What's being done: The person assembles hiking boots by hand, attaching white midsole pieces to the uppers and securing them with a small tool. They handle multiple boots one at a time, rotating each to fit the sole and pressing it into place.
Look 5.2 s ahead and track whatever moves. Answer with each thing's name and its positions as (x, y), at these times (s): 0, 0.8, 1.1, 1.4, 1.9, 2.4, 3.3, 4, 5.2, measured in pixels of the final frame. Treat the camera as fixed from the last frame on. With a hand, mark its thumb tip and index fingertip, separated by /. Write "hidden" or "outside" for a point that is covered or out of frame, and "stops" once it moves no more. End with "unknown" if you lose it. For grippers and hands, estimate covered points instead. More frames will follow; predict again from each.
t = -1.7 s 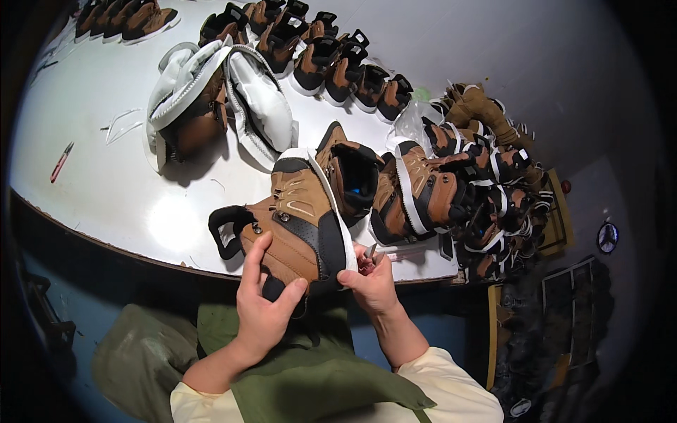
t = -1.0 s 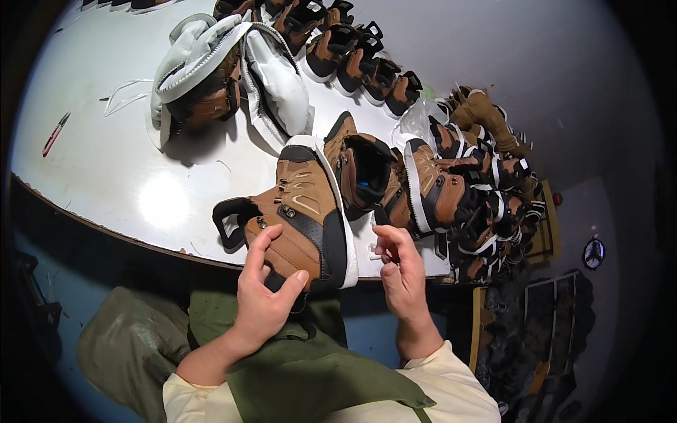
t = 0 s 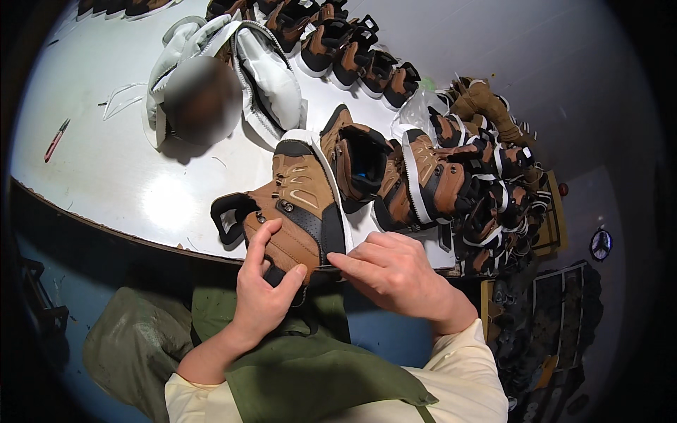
brown hiking boot with white sole: (295, 214) (295, 215) (296, 216) (296, 218) (296, 218) (298, 216) hidden (263, 210) (291, 208)
red-handled thread snips: (330, 269) (327, 270) (327, 270) (327, 271) (327, 272) (332, 270) (345, 267) (335, 252) (344, 226)
pink and white sticker strip: (401, 240) (401, 240) (401, 240) (401, 240) (401, 240) (401, 240) (401, 240) (401, 240) (384, 235)
right hand: (352, 274)/(334, 256) (356, 278)/(333, 259) (357, 277)/(335, 260) (358, 277)/(336, 259) (354, 277)/(334, 259) (349, 281)/(339, 262) (344, 278)/(333, 253) (337, 258)/(335, 242) (386, 250)/(387, 245)

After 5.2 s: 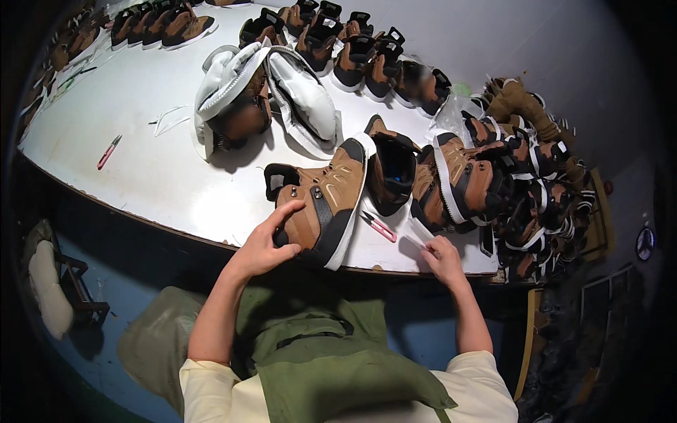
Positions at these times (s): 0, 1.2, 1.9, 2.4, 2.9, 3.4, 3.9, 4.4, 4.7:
brown hiking boot with white sole: (323, 206) (329, 203) (329, 203) (329, 203) (332, 188) (302, 171) (308, 112) (301, 210) (301, 230)
pink and white sticker strip: (419, 237) (387, 298) (382, 279) (414, 257) (426, 282) stops
left hand: (297, 250)/(300, 202) (355, 278)/(363, 268) (362, 287)/(366, 278) (285, 251)/(286, 248) (300, 242)/(298, 244) (276, 167)/(272, 167) (249, 155)/(248, 154) (247, 172)/(246, 166) (263, 203)/(263, 199)
right hand: (423, 253)/(424, 248) (364, 286)/(356, 279) (377, 289)/(371, 282) (406, 236)/(411, 221) (323, 234)/(304, 206) (291, 185)/(284, 135) (311, 101)/(338, 81) (298, 158)/(326, 154) (301, 207)/(330, 203)

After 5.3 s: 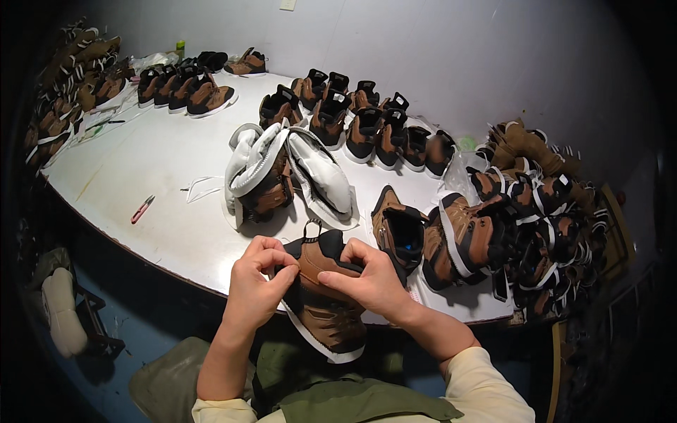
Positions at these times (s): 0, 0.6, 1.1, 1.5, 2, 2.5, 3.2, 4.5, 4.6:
brown hiking boot with white sole: (326, 294) (324, 296) (325, 300) (326, 300) (341, 283) (365, 306) (345, 309) (571, 210) (568, 208)
left hand: (294, 269)/(294, 265) (297, 275)/(289, 265) (301, 281)/(288, 241) (308, 295)/(293, 243) (343, 354)/(315, 264) (334, 316)/(341, 295) (334, 327)/(331, 306) (315, 305)/(309, 298) (313, 306)/(306, 299)
right hand: (320, 277)/(343, 270) (321, 284)/(342, 275) (324, 294)/(350, 284) (333, 290)/(356, 277) (379, 296)/(377, 261) (406, 327)/(392, 309) (393, 353)/(388, 344) (570, 211)/(574, 196) (569, 209)/(572, 193)

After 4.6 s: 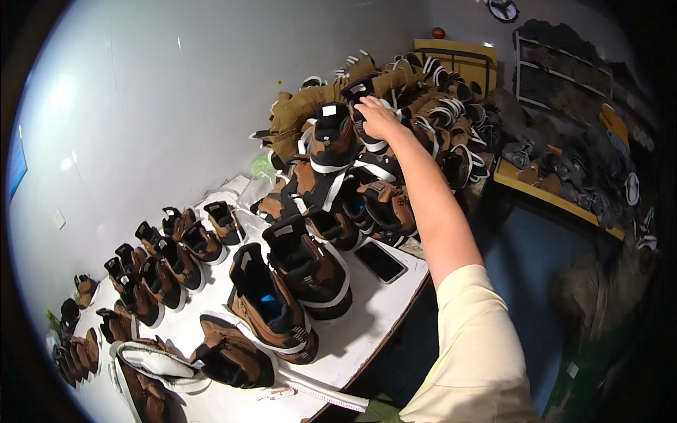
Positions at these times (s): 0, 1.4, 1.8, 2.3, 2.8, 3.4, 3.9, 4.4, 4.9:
brown hiking boot with paper-lined white sole: (161, 364) (166, 362) (176, 379) (185, 391) outside outside outside stops
left hand: outside (154, 421)/(136, 415) outside/(124, 418) outside/(162, 422) outside outside outside outside outside
right hand: (368, 120)/(355, 103) (153, 348)/(153, 328) (168, 363)/(167, 361) (203, 405)/(191, 399) outside outside outside outside outside

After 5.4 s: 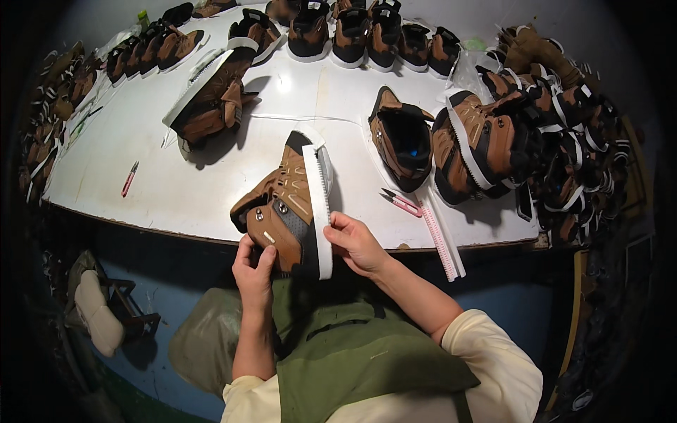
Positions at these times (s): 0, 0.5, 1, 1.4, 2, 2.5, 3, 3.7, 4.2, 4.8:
red-handled thread snips: (402, 202) (402, 202) (402, 202) (402, 202) (402, 202) (402, 202) (402, 202) (395, 201) (394, 195) (331, 215)
brown hiking boot with paper-lined white sole: (291, 211) (298, 210) (301, 212) (306, 216) (298, 226) (300, 224) (304, 226) stops
left hand: (272, 249)/(265, 234) (294, 275)/(280, 256) (312, 289)/(284, 265) (304, 291)/(287, 268) (277, 231)/(273, 221) (284, 218)/(280, 212) (286, 215)/(282, 214) (290, 221)/(289, 214) stops
right hand: (324, 227)/(318, 229) (323, 236)/(339, 221) (332, 199)/(340, 181) (341, 200)/(343, 201) (308, 187)/(312, 185) (294, 187)/(303, 179) (311, 201)/(317, 188) (397, 210)/(401, 199) (399, 199)/(402, 201) (328, 228)/(323, 199)

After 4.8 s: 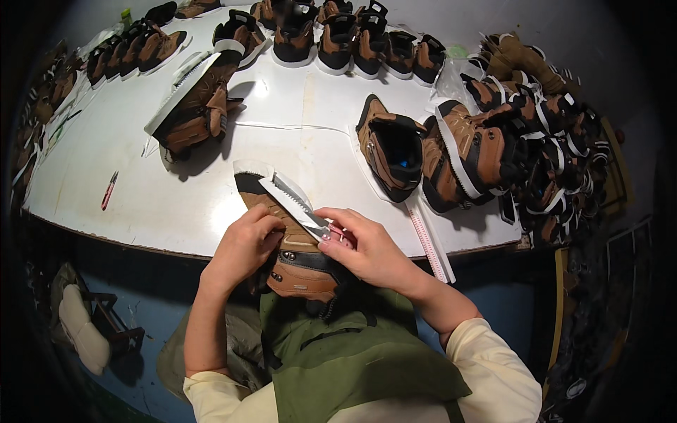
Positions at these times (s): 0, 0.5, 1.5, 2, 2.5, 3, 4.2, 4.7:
red-handled thread snips: (328, 231) (317, 238) (297, 231) (297, 232) (298, 229) (341, 193) (350, 221) (357, 221)
brown hiking boot with paper-lined white sole: (297, 242) (297, 243) (291, 242) (292, 241) (294, 241) (296, 242) (307, 255) (314, 254)
left hand: (280, 236)/(279, 229) (282, 234)/(280, 231) (272, 238)/(277, 231) (274, 235)/(277, 231) (271, 228)/(274, 223) (250, 323)/(246, 326) (290, 287)/(288, 281) (288, 283)/(290, 277)
right hand: (325, 243)/(319, 213) (324, 250)/(322, 226) (313, 241)/(309, 234) (309, 238)/(308, 236) (310, 234)/(307, 231) (334, 204)/(338, 197) (341, 222)/(342, 224) (345, 221)/(346, 227)

